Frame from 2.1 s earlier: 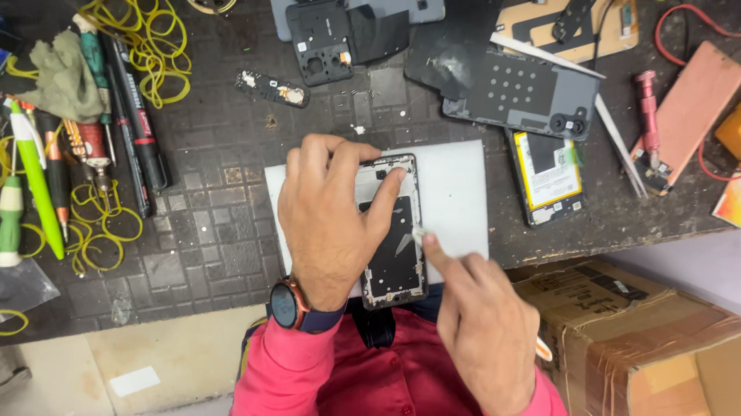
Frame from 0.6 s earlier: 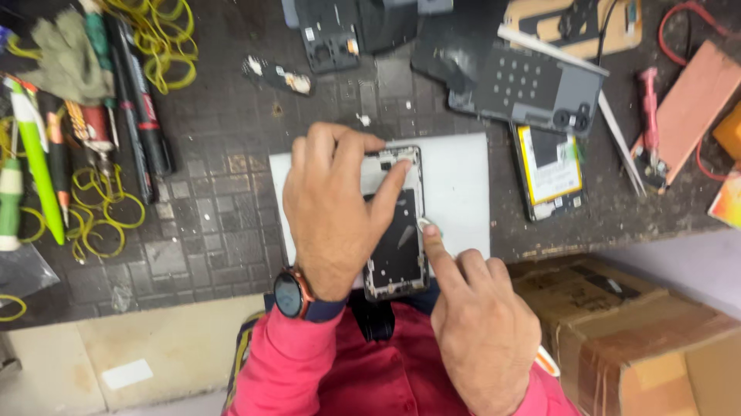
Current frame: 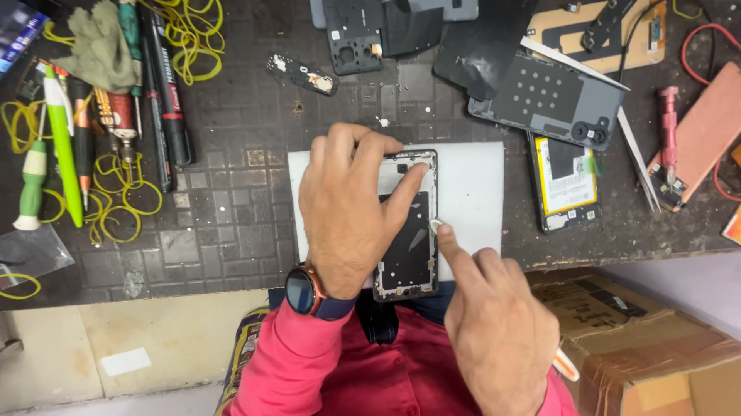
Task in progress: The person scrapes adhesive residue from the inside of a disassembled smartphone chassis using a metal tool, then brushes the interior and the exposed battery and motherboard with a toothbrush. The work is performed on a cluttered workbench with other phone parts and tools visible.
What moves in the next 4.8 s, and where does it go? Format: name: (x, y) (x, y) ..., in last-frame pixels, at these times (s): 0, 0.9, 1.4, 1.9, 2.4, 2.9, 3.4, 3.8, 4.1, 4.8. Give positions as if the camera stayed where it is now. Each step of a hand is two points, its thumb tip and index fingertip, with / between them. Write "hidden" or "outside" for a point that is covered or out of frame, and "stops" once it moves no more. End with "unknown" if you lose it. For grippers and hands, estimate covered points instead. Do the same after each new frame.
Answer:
white and orange toothbrush: (502, 298) (493, 261) (491, 271) (496, 256) (487, 227) (481, 220) (476, 189) (463, 165) (447, 163) (492, 143)
right hand: (465, 272)/(443, 217) (466, 249)/(442, 198) (466, 251)/(447, 203) (464, 239)/(441, 181) (458, 212)/(441, 162) (455, 213)/(440, 158) (452, 180)/(463, 159) (434, 156)/(448, 160) (429, 153)/(450, 162) (473, 144)/(473, 147)

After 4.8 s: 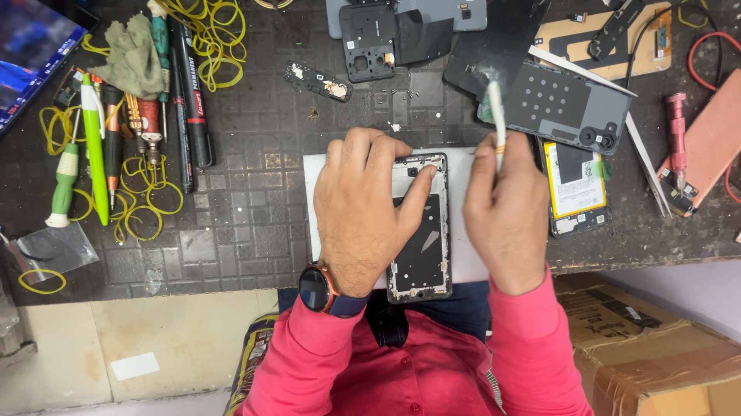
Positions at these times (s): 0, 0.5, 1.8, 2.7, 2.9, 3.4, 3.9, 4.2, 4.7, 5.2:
white and orange toothbrush: (500, 150) (513, 149) (500, 303) (531, 271) (532, 289) (528, 267) (531, 293) (523, 274) (525, 303) (519, 282)
left hand: (428, 171)/(402, 151) (428, 172)/(402, 154) (440, 207)/(418, 187) (443, 204)/(430, 188) (443, 199)/(431, 181) (441, 198)/(427, 180) (442, 195)/(426, 176) (439, 199)/(425, 182) (443, 199)/(428, 181) (442, 204)/(427, 187)
right hand: (483, 151)/(482, 155) (497, 143)/(482, 156) (477, 292)/(469, 242) (498, 263)/(476, 211) (495, 269)/(472, 212) (495, 261)/(468, 202) (494, 272)/(468, 211) (491, 270)/(470, 211) (491, 286)/(470, 222) (484, 272)/(471, 210)

